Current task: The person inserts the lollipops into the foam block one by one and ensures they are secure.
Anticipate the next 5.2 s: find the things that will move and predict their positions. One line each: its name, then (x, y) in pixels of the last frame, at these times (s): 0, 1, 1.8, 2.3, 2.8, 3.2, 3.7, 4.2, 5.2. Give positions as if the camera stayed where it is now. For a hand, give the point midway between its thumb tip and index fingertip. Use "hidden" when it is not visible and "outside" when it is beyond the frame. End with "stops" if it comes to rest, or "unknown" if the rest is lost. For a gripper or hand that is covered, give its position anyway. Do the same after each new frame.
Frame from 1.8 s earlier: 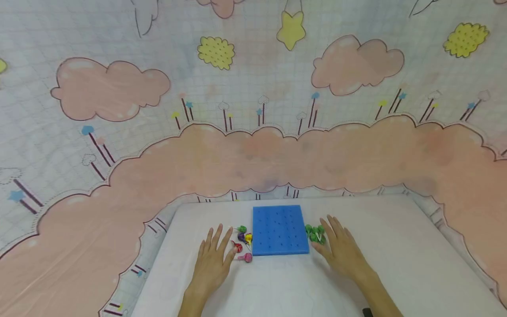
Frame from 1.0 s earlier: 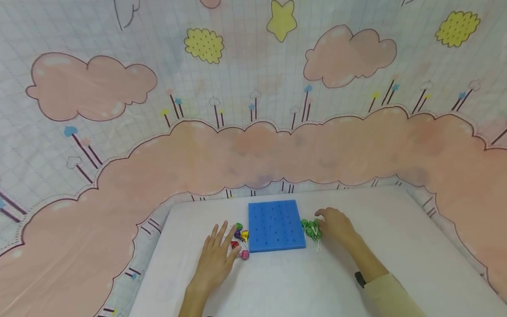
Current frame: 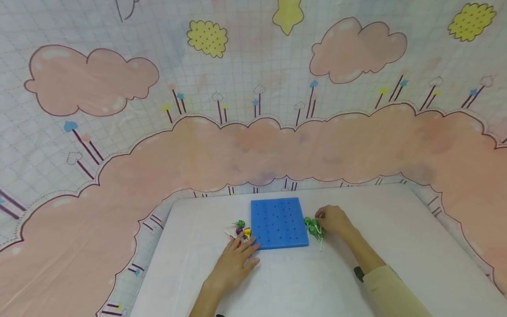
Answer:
green and red lollipop: (318, 218) (314, 206) (298, 205) (293, 204) (293, 204) (291, 206) stops
right hand: (311, 218) (305, 208) (292, 205) (288, 203) (287, 204) (285, 206) (284, 207) (285, 208) (300, 214)

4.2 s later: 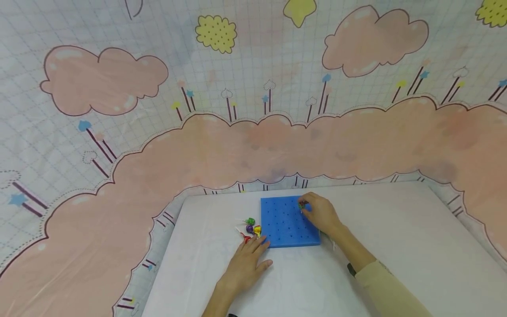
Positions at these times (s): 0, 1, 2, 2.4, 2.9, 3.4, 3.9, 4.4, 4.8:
green and red lollipop: (318, 222) (318, 222) (319, 221) (318, 222) (318, 217) (317, 210) (315, 208) (311, 208) (307, 208)
right hand: (295, 206) (310, 212) (311, 220) (311, 221) (311, 216) (310, 210) (308, 206) (304, 207) (301, 207)

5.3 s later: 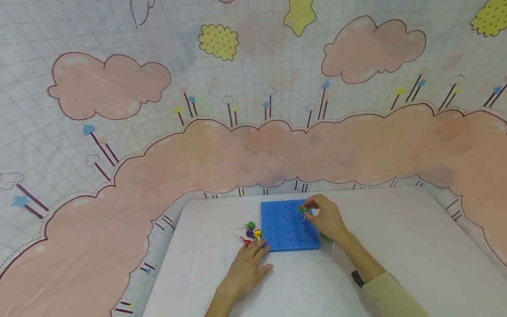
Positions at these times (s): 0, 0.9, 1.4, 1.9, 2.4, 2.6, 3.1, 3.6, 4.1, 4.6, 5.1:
green and red lollipop: (304, 210) (296, 209) stops
right hand: (299, 209) (291, 208) (290, 209) (289, 208) (288, 209) (287, 209) (287, 210) (288, 212) (288, 212) stops

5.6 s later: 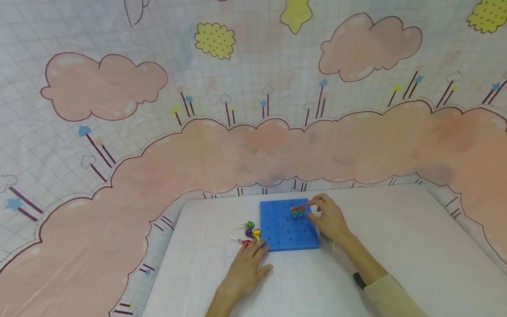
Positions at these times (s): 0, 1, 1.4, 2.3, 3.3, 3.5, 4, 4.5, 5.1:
green and red lollipop: hidden (323, 230) (325, 228) (324, 227) (323, 225) (324, 222) (325, 209) (315, 207) (308, 210)
right hand: (301, 211) (316, 219) (318, 223) (316, 224) (316, 224) (316, 220) (314, 209) (308, 206) (302, 210)

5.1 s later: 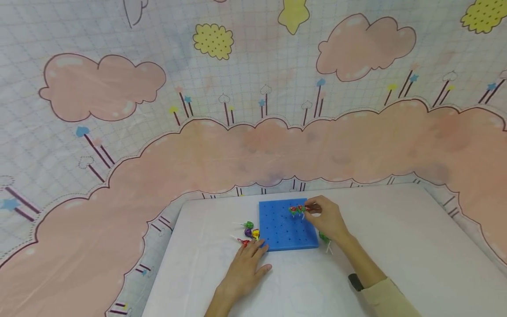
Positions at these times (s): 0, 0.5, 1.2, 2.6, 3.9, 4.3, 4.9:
right hand: (300, 209) (298, 211) (296, 214) (295, 217) (313, 216) (321, 222) (323, 234)

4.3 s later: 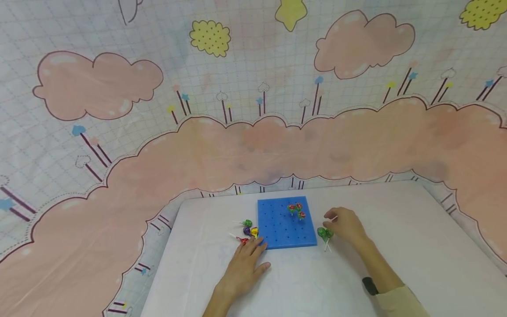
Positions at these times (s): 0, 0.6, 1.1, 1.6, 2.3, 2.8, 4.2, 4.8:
green and red lollipop: (328, 233) (329, 232) (329, 231) (329, 229) (329, 227) (328, 223) (320, 211) (316, 210)
right hand: (319, 221) (321, 232) (321, 232) (323, 231) (323, 227) (321, 222) (313, 211) (311, 211)

